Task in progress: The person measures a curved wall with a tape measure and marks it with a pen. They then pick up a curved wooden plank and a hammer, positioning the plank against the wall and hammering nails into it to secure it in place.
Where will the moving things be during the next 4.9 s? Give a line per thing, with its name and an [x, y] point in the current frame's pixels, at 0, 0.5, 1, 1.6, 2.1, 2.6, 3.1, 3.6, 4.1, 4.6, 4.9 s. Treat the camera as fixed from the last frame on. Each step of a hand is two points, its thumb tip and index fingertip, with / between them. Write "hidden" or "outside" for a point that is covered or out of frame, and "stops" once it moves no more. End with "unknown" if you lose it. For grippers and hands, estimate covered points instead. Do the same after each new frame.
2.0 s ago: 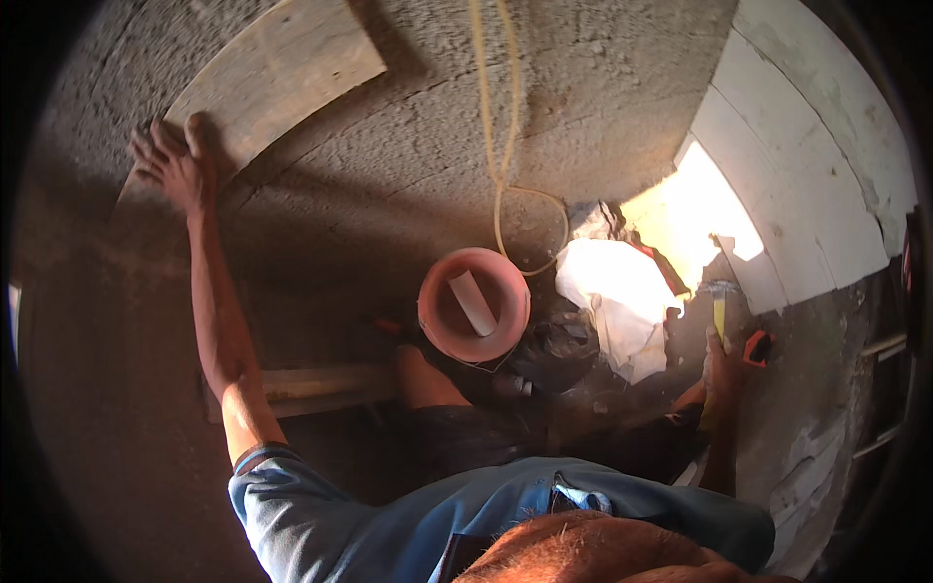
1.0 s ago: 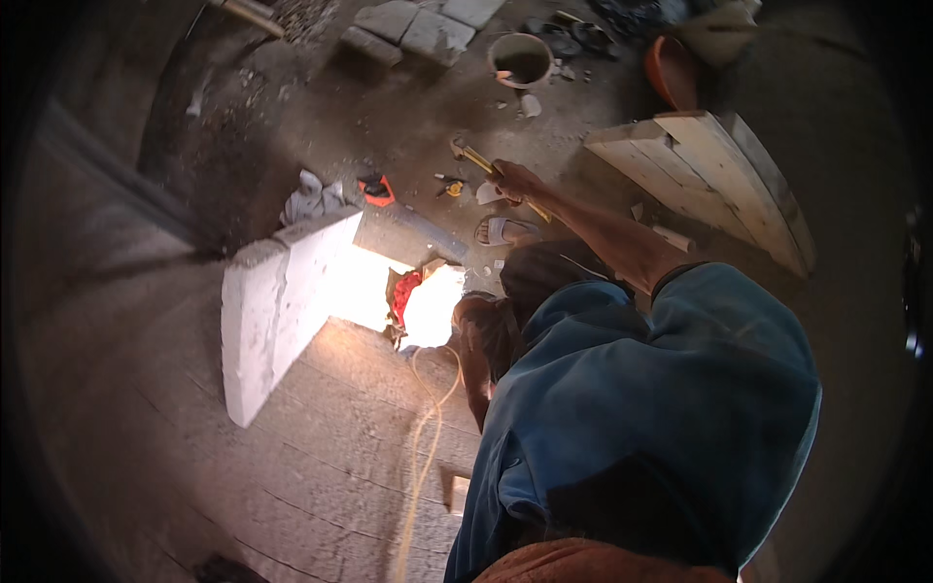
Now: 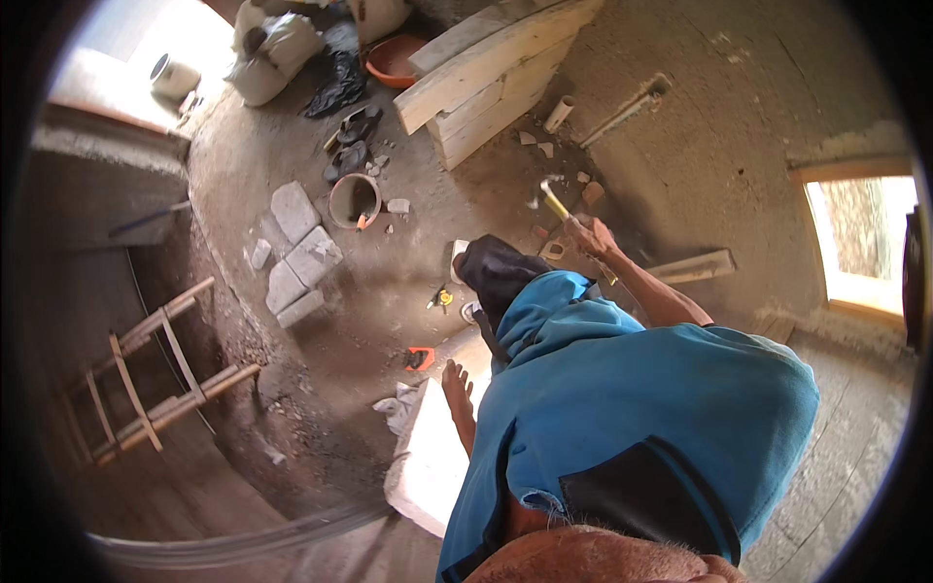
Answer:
yellow-handled claw hammer: [569, 222] [590, 155] [500, 123] [477, 122] [488, 118] [493, 112] [494, 112] [497, 108] [446, 150] [424, 140] [422, 136]
left hand: [448, 361]/[449, 361] [375, 235]/[375, 235] [430, 38]/[408, 38] [475, 43]/[451, 36] [478, 51]/[460, 25] stops
right hand: [568, 219]/[573, 234] [574, 137]/[575, 154] [497, 105]/[495, 112] [478, 107]/[484, 112] [483, 105]/[491, 105] [489, 102]/[490, 108] [487, 103]/[491, 106] [489, 104]/[495, 96] [458, 125]/[449, 134] [439, 119]/[422, 113] [443, 115]/[422, 110]

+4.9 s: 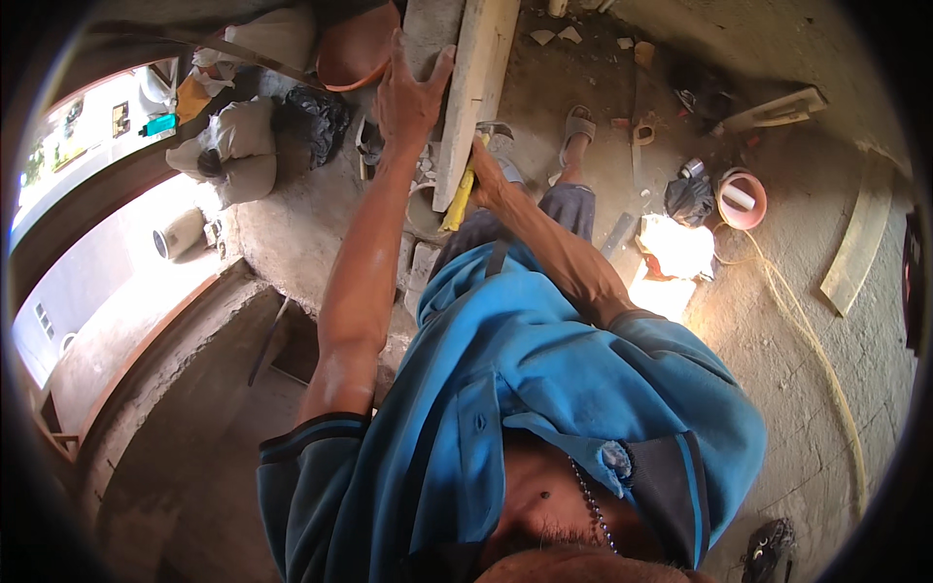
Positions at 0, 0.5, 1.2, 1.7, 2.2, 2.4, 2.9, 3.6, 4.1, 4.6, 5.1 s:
yellow-handled claw hammer: [471, 169] [473, 168] [474, 170] [486, 171] [595, 47] [576, 13] outside outside outside [582, 1] outside
left hand: [455, 59]/[395, 36] [452, 53]/[394, 31] [455, 58]/[397, 37] [456, 60]/[396, 38] [438, 14]/[394, 6] outside outside outside outside outside outside
right hand: [470, 128]/[444, 140] [471, 127]/[440, 139] [471, 131]/[446, 143] [484, 134]/[466, 151] [586, 13]/[567, 39] outside/[546, 7] outside outside outside outside outside

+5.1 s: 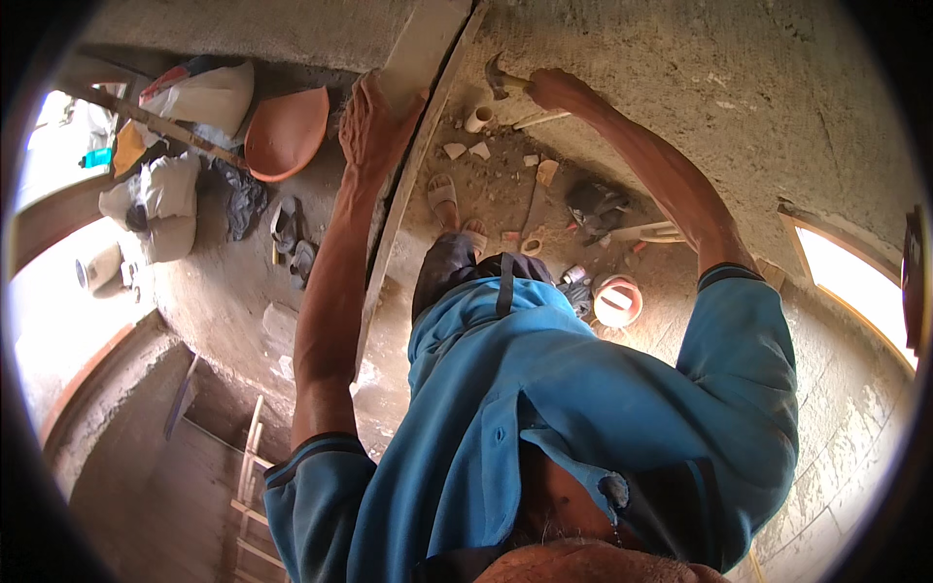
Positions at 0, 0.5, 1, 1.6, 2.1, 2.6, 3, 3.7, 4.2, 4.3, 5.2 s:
yellow-handled claw hammer: [534, 89] [528, 62] [524, 74] [529, 67] [525, 61] [524, 66] [524, 65] [525, 59] [507, 120] [497, 157] [436, 290]
left hand: [422, 97]/[377, 64] [433, 87]/[386, 48] [429, 89]/[384, 51] [429, 86]/[385, 47] [431, 86]/[384, 46] [424, 91]/[381, 53] [430, 92]/[384, 54] [430, 93]/[386, 58] [394, 109]/[348, 72] [368, 155]/[309, 122] [375, 264]/[326, 230]
right hand: [530, 91]/[542, 98] [530, 65]/[533, 69] [516, 74]/[529, 71] [528, 73]/[524, 65] [534, 70]/[530, 62] [535, 75]/[531, 66] [536, 75]/[535, 67] [541, 78]/[540, 72] [513, 128]/[512, 122] [499, 170]/[497, 160] [450, 307]/[447, 291]

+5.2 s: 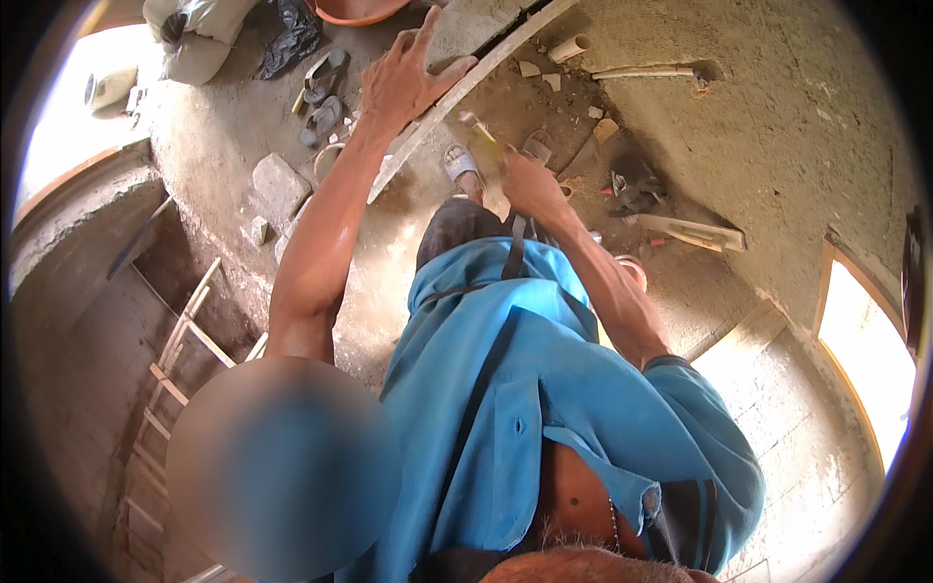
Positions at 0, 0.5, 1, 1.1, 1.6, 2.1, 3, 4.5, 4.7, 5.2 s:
yellow-handled claw hammer: [501, 147] [482, 149] [500, 149] [500, 154] [521, 169] [531, 173] [490, 183] [665, 4] [664, 7] [669, 10]
wooden plank with protruding nails: [459, 90] [459, 90] [460, 94] [455, 94] [500, 102] [532, 52] [503, 37] [501, 31] [504, 30] [518, 29]
left hand: [475, 66]/[439, 11] [473, 67]/[435, 9] [471, 68]/[437, 9] [469, 67]/[435, 9] [470, 71]/[434, 15] [555, 86]/[536, 42] [526, 69]/[518, 21] [540, 43]/[527, 9] [542, 44]/[528, 9] [542, 56]/[530, 24]
right hand: [511, 171]/[511, 155] [497, 177]/[495, 164] [507, 172]/[514, 159] [511, 179]/[517, 165] [537, 191]/[538, 174] [541, 194]/[544, 181] [479, 179]/[490, 188] [672, 14]/[673, 26] stops

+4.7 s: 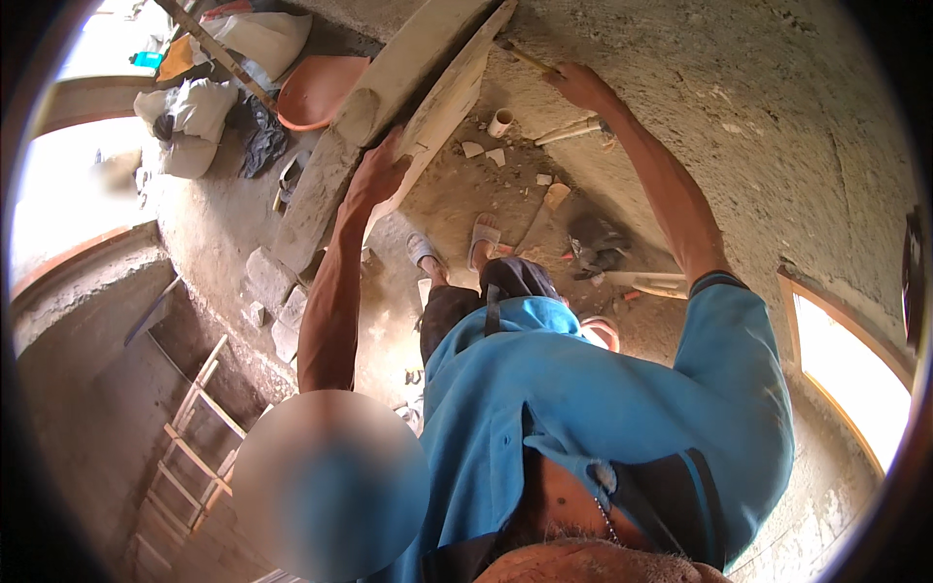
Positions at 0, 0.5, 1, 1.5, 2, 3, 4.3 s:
yellow-handled claw hammer: [547, 67] [554, 68] [551, 74] [581, 160] [542, 71] [552, 75] [511, 280]
wooden plank with protruding nails: [433, 120] [435, 114] [411, 139] [430, 130] [437, 123] [444, 112] [320, 260]
left hand: [409, 159]/[397, 126] [415, 169]/[404, 138] [412, 161]/[404, 127] [409, 157]/[395, 123] [410, 159]/[395, 124] [423, 163]/[407, 137] [272, 349]/[273, 338]
right hand: [549, 78]/[560, 84] [554, 82]/[566, 87] [553, 76]/[561, 83] [584, 167]/[593, 174] [541, 77]/[555, 91] [553, 78]/[570, 92] [508, 300]/[515, 303]

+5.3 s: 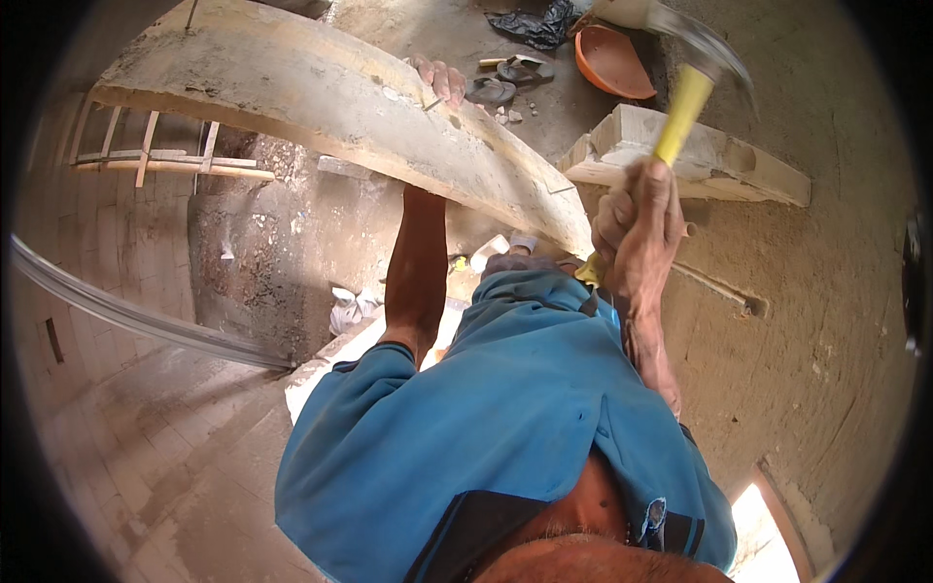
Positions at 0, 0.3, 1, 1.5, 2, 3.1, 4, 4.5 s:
yellow-handled claw hammer: [665, 153] [600, 156] [637, 185] [653, 229] [571, 247] [648, 217] [545, 255] [567, 231]
wooden plank with protruding nails: [364, 117] [368, 111] [401, 137] [387, 153] [380, 151] [378, 152] [369, 166] [371, 162]
left hand: [397, 87]/[425, 80] [405, 84]/[435, 81] [383, 99]/[402, 95] [351, 113]/[368, 102] [347, 116]/[365, 106] [340, 114]/[359, 117] [341, 126]/[351, 126] [332, 129]/[343, 129]
right hand: [660, 166]/[623, 174] [603, 190]/[580, 221] [608, 207]/[615, 224] [640, 244]/[627, 258] [583, 268]/[572, 283] [646, 218]/[631, 238] [560, 258]/[554, 271] [577, 241]/[574, 257]

